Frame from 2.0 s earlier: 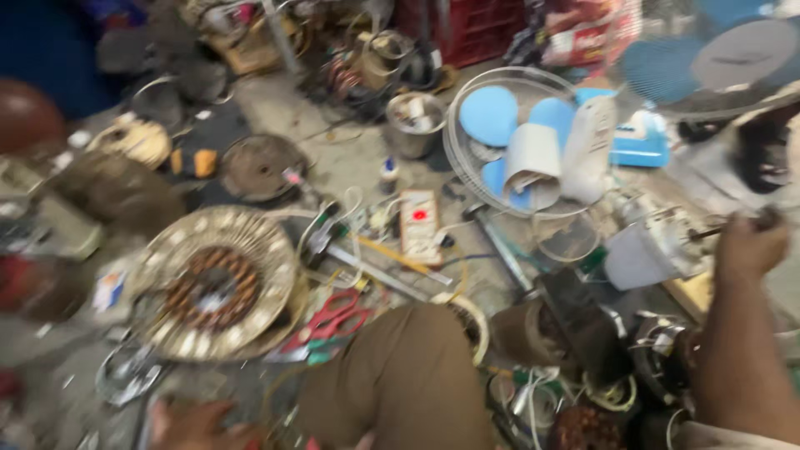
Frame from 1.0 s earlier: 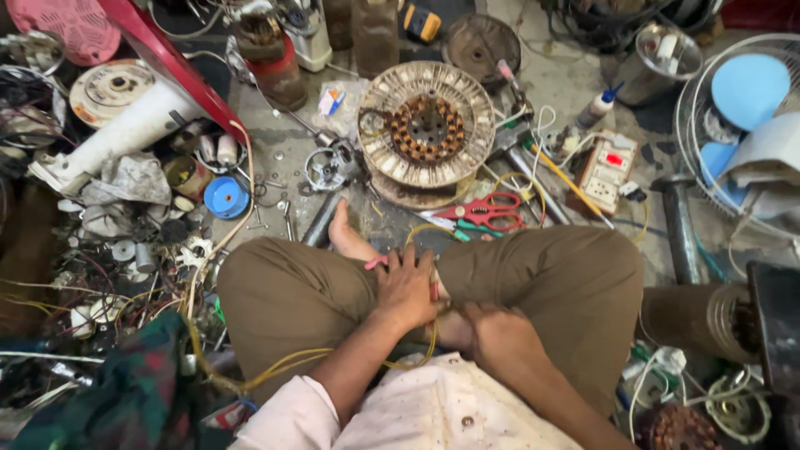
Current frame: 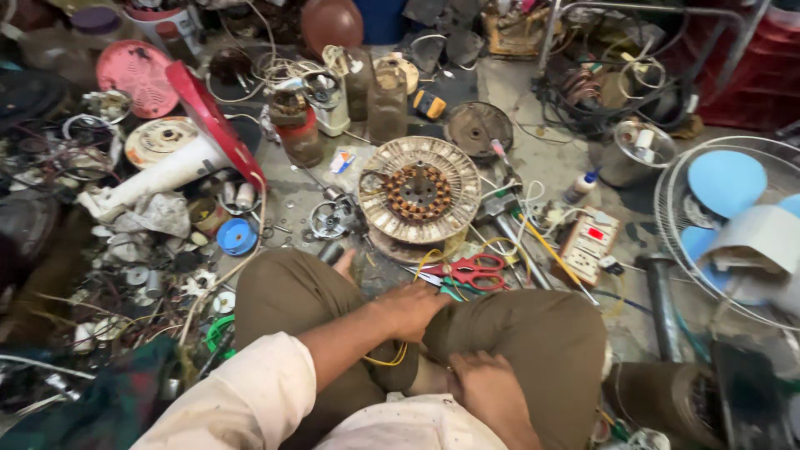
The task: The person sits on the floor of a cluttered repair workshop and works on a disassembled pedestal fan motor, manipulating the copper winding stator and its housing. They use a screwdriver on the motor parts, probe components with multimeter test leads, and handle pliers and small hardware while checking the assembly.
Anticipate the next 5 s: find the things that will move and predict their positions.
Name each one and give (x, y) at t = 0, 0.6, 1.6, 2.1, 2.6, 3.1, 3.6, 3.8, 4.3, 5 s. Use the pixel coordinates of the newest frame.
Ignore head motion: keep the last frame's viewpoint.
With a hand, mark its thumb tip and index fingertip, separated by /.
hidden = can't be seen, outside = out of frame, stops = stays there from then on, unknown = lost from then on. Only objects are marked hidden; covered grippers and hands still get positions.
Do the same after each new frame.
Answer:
yellow-handled screwdriver: hidden (438, 369) (437, 380) (445, 376) (445, 376) (445, 376) (477, 295) (489, 265) (517, 195) (491, 220)
yellow test lead wires: (400, 354) (389, 334) stops
left hand: (421, 329)/(454, 297) (392, 268)/(401, 254) (436, 213)/(432, 213) (433, 213)/(431, 208) (423, 215)/(423, 207) (422, 213)/(419, 209) (413, 209)/(410, 203) (413, 215)/(404, 181) (420, 246)/(408, 175) (421, 244)/(407, 173)
right hand: (451, 375)/(454, 362) (446, 387)/(441, 367) (436, 400)/(438, 385) (471, 322)/(477, 303) (660, 257)/(604, 232) (484, 290)/(486, 287) (461, 412)/(444, 395) (508, 310)/(494, 300) (512, 194)/(504, 203) (465, 217)/(473, 219)

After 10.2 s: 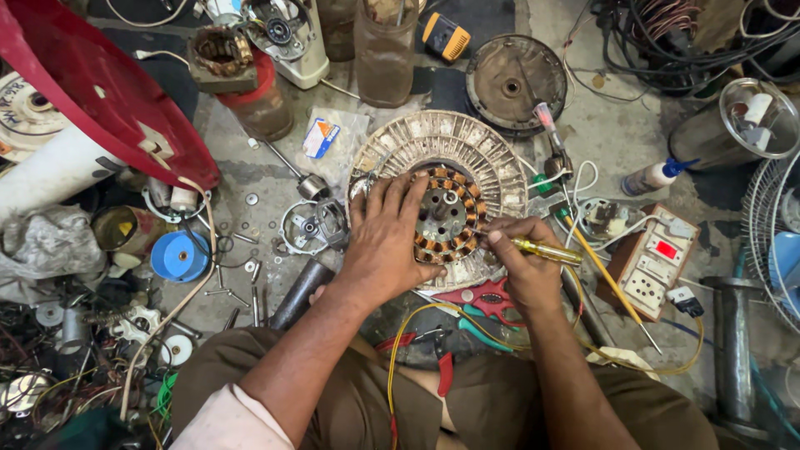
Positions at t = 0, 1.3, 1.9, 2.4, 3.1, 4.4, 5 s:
yellow-handled screwdriver: (529, 246) (530, 246) (589, 239) (579, 234) (504, 235) (640, 228) (741, 325)
left hand: (438, 274)/(417, 170) (438, 274)/(418, 170) (439, 259)/(419, 223) (450, 244)/(443, 228) (457, 243)/(451, 241) (456, 243)/(450, 239) (181, 159)/(264, 116)
right hand: (494, 236)/(506, 239) (492, 236)/(504, 239) (545, 227)/(548, 219) (536, 222)/(536, 216) (486, 237)/(482, 221) (606, 230)/(600, 219) (769, 308)/(747, 294)

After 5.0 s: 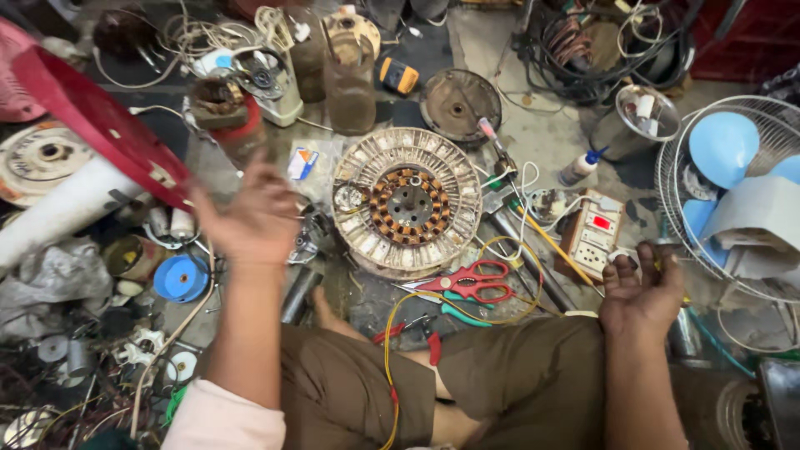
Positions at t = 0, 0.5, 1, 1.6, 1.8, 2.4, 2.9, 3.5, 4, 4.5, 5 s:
yellow-handled screwdriver: (662, 271) (633, 256) (567, 260) (377, 217) (380, 220) (389, 229) (493, 248) (483, 240) (473, 240) stops
left hand: (193, 175)/(258, 138) (282, 134)/(271, 111) (363, 221)/(346, 172) (364, 221)/(357, 181) (364, 221)/(357, 182) (365, 221)/(357, 180) (361, 221)/(352, 177) (358, 224)/(344, 173) stops
right hand: (677, 253)/(662, 245) (663, 238)/(640, 229) (550, 252)/(552, 245) (370, 218)/(372, 201) (371, 218)/(371, 203) (382, 228)/(381, 210) (508, 255)/(498, 237) (490, 249)/(482, 225) (481, 252)/(473, 228) stops

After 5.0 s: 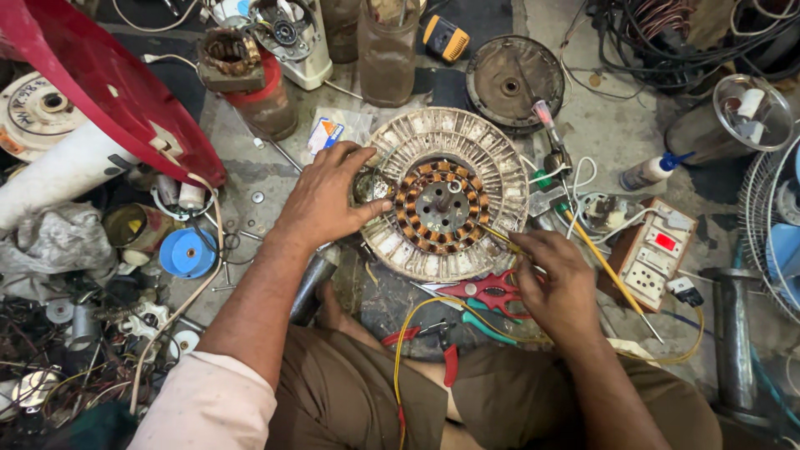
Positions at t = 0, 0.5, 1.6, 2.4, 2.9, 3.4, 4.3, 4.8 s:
yellow-handled screwdriver: (512, 245) (517, 243) (549, 238) (538, 242) (534, 245) (517, 250) (511, 252) (489, 313)
left hand: (387, 210)/(369, 149) (406, 215)/(397, 202) (455, 219)/(452, 208) (449, 227)/(443, 217) (452, 233)/(451, 218) (451, 236)/(451, 220) (451, 235)/(449, 225) (449, 229)/(448, 215)
right hand: (522, 262)/(515, 236) (529, 259)/(523, 232) (541, 247)/(541, 223) (535, 249)/(534, 225) (533, 251)/(529, 228) (518, 259)/(513, 233) (514, 264)/(509, 238) (503, 319)/(504, 297)

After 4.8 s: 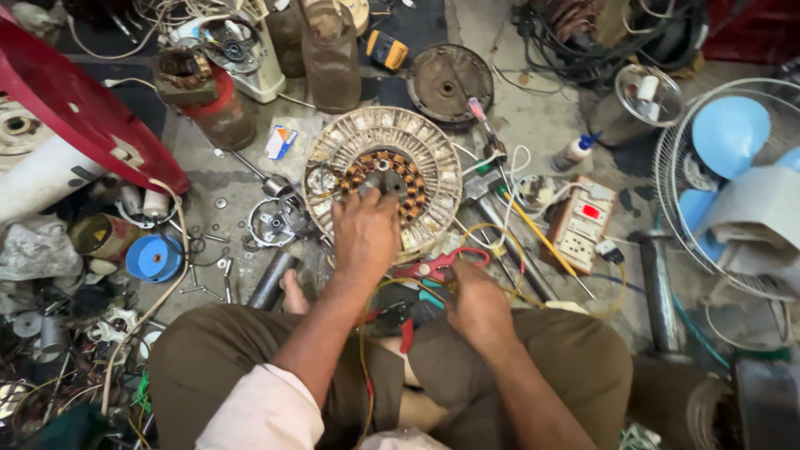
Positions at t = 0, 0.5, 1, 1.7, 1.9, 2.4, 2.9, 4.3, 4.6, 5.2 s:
pink-handled screwdriver: (484, 121) (484, 121) (484, 121) (484, 121) (484, 121) (493, 121) (554, 173) (536, 231) stops
left hand: (396, 214)/(394, 202) (274, 205)/(274, 195) (293, 211)/(290, 203) (300, 216)/(298, 208) (306, 219)/(305, 210) (312, 225)/(312, 213) (310, 215)/(310, 207) stops
right hand: (455, 295)/(454, 275) (446, 296)/(444, 276) (451, 188)/(468, 163) (471, 183)/(482, 162) (497, 129)/(513, 103) (495, 119)/(497, 107) (576, 191)/(578, 181) (563, 247)/(568, 232) stops

